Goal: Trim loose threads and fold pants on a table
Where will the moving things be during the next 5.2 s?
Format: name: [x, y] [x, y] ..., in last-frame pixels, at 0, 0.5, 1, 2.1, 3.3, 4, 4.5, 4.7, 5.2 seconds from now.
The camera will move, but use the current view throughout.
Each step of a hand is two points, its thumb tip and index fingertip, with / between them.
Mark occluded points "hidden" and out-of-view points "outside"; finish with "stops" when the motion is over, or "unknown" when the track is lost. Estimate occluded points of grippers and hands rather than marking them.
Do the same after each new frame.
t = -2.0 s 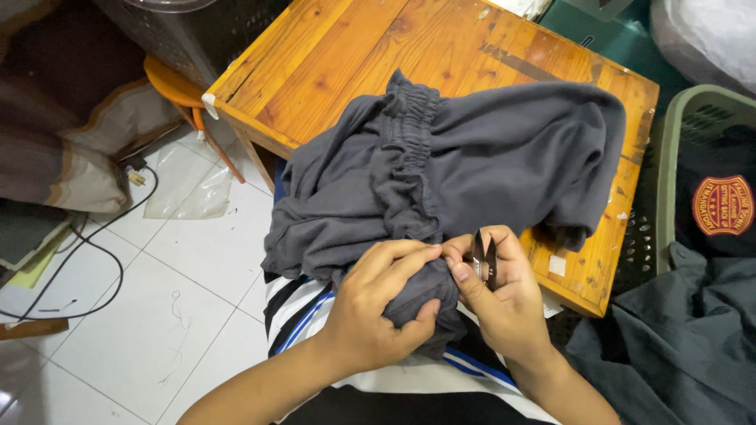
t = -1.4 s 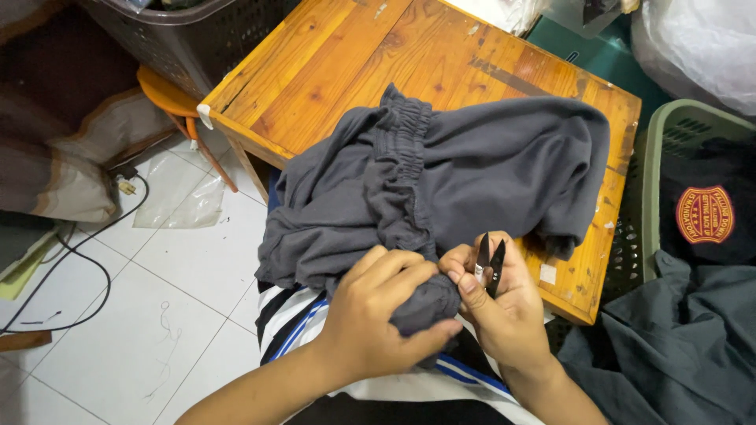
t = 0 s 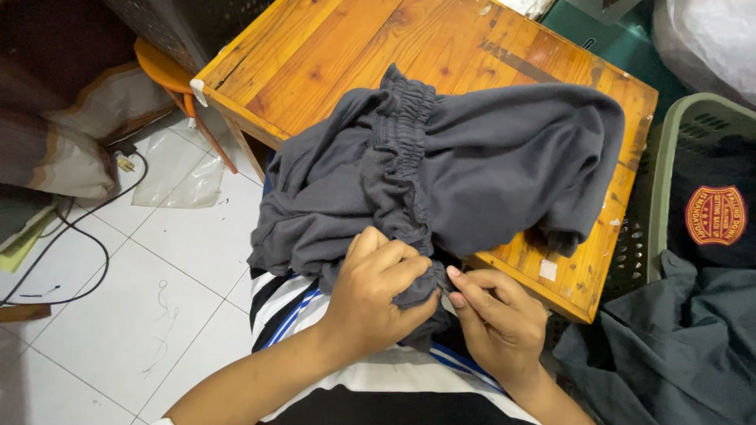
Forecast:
black thread snips: [451, 301] [476, 288] [461, 284] [453, 264] [455, 264] [501, 253] [499, 273] [444, 288] [507, 241]
left hand: [441, 286]/[429, 269] [442, 283]/[429, 264] [411, 271]/[430, 249] [423, 259]/[420, 252] [420, 257]/[421, 253] [344, 277]/[340, 290] [398, 302]/[378, 284] [374, 268]/[354, 267] [358, 256]/[330, 264]
right hand: [456, 291]/[453, 272] [482, 300]/[476, 274] [408, 302]/[439, 271] [476, 249]/[452, 262] [465, 220]/[457, 267] [441, 267]/[486, 270] [479, 280]/[471, 282] [398, 306]/[439, 298] [462, 243]/[490, 249]

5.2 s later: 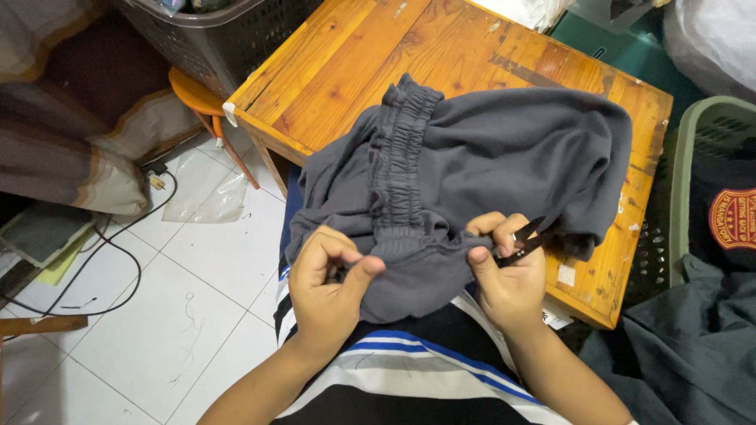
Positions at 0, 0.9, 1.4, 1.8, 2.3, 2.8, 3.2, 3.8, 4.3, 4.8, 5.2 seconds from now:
dark gray pants: [451, 183] [446, 182] [463, 196] [455, 194] stops
black thread snips: [520, 244] [450, 308] [634, 272] [508, 286] [508, 300] [507, 261] [498, 254] [494, 250] [523, 276] [503, 288] [548, 265]
left hand: [379, 260]/[353, 268] [368, 306]/[375, 316] [334, 321]/[342, 323] [449, 330]/[421, 255] [427, 288]/[421, 256] [442, 304]/[412, 279] [413, 290]/[420, 303] [416, 292]/[415, 265] [434, 280]/[409, 256] [425, 284]/[402, 271] [434, 300]/[399, 278]
right hand: [476, 247]/[504, 252] [410, 303]/[446, 314] [563, 239]/[604, 286] [440, 314]/[499, 291] [442, 294]/[496, 301] [455, 273]/[497, 274] [451, 264]/[488, 266] [448, 259]/[480, 269] [460, 258]/[487, 266] [428, 277]/[488, 297] [561, 283]/[547, 273]

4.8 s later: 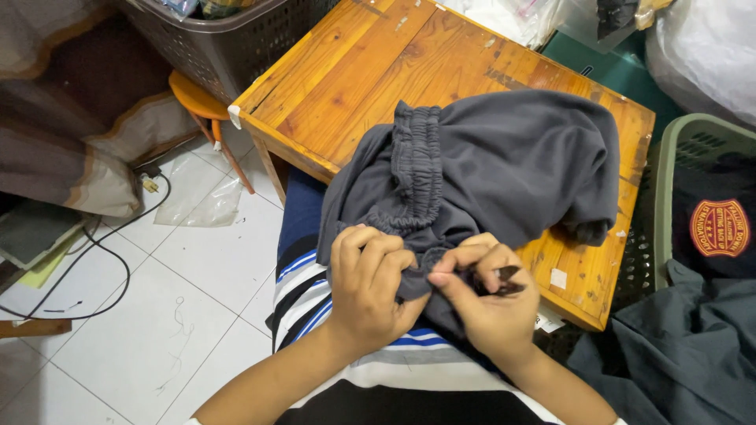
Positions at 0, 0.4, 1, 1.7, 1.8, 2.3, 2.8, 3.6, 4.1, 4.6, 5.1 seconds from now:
dark gray pants: [461, 191] [463, 188] [464, 189] [467, 186] [470, 183] [477, 183] [464, 185] [472, 165] [470, 171] stops
black thread snips: [506, 281] [548, 259] [501, 266] [499, 291] [503, 284] [546, 241] [500, 269] [497, 183] [510, 231] [511, 235] [496, 269]
left hand: [431, 276]/[409, 264] [440, 291]/[406, 270] [400, 281]/[404, 275] [362, 260]/[371, 266] [373, 266]/[378, 265] [452, 253]/[427, 231] [385, 228]/[376, 223] [437, 213]/[436, 169] [409, 191]/[417, 163] [395, 224]/[448, 204] [416, 242]/[431, 203]
right hand: [434, 271]/[491, 290] [561, 274]/[547, 267] [449, 270]/[484, 277] [454, 280]/[492, 300] [459, 271]/[492, 292] [489, 235]/[527, 251] [448, 269]/[488, 281] [461, 177]/[484, 201] [458, 228]/[496, 240] [457, 241]/[496, 244] [450, 237]/[487, 269]

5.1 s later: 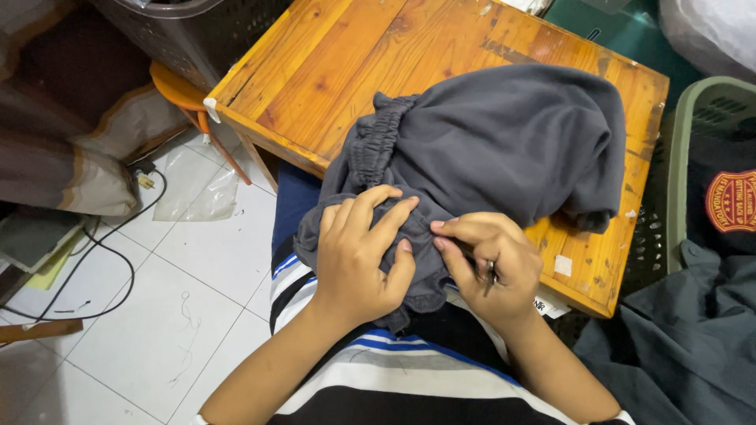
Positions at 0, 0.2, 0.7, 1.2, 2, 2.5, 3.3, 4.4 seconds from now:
dark gray pants: [458, 165] [460, 166] [458, 165] [461, 170] [470, 168] [464, 170] [443, 180] [442, 185]
black thread snips: [489, 274] [478, 259] [501, 230] [474, 282] [516, 227] [541, 287] [466, 314] [468, 409]
left hand: [403, 245]/[416, 202] [406, 251]/[416, 203] [409, 247]/[418, 204] [412, 219]/[397, 203] [374, 185]/[381, 177] [365, 249]/[352, 195] [301, 259]/[303, 283] [361, 297]/[374, 295]
right hand: [439, 239]/[480, 274] [442, 240]/[469, 259] [454, 234]/[490, 244] [411, 290]/[465, 285] [474, 222]/[505, 235] [475, 268]/[524, 293] [443, 325]/[489, 327] [413, 337]/[445, 353]

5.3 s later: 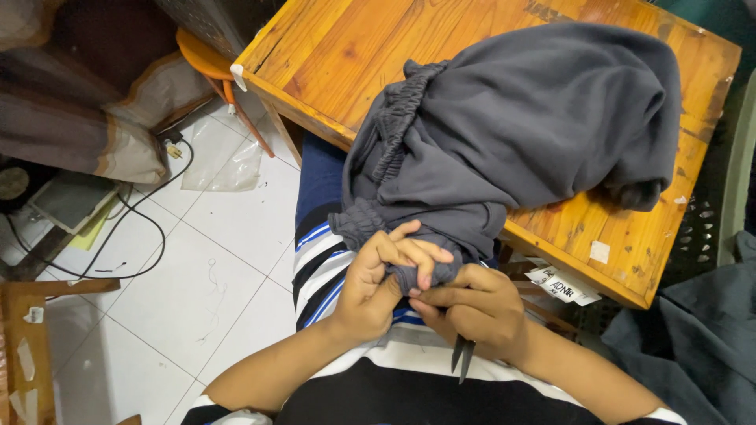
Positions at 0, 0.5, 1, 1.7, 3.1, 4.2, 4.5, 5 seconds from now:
black thread snips: [463, 354] [511, 325] [491, 313] [509, 322] [549, 335] [542, 337] [541, 336] [527, 338]
left hand: [409, 268]/[403, 273] [422, 284]/[419, 289] [417, 284]/[420, 291] [436, 297]/[421, 266] [374, 261]/[377, 270] [361, 276]/[354, 294] [361, 276]/[357, 292] [378, 256]/[339, 270]
right hand: [413, 300]/[456, 324] [434, 304]/[497, 320] [444, 287]/[482, 310] [457, 292]/[496, 311] [481, 283]/[523, 319] [474, 280]/[517, 318] [472, 281]/[516, 318] [467, 285]/[507, 320]

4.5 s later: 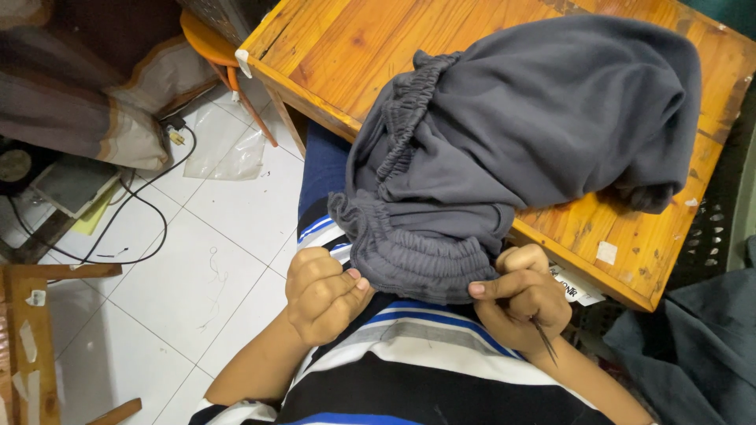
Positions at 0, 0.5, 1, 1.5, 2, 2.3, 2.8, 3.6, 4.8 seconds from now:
black thread snips: [543, 338] [529, 339] [490, 345] [486, 343] [488, 344] [493, 341] [497, 340] [498, 335] [491, 336]
left hand: [363, 271]/[358, 288] [381, 252]/[341, 265] [367, 266]/[369, 283] [367, 263]/[370, 284] [394, 280]/[383, 260] [396, 281]/[387, 254] [387, 260]/[381, 248] [374, 254]/[379, 254] [368, 253]/[369, 293]
right hand: [475, 280]/[519, 318] [470, 283]/[509, 321] [457, 287]/[485, 322] [459, 284]/[477, 318] [461, 283]/[481, 318] [466, 285]/[488, 320] [473, 282]/[493, 322] stops

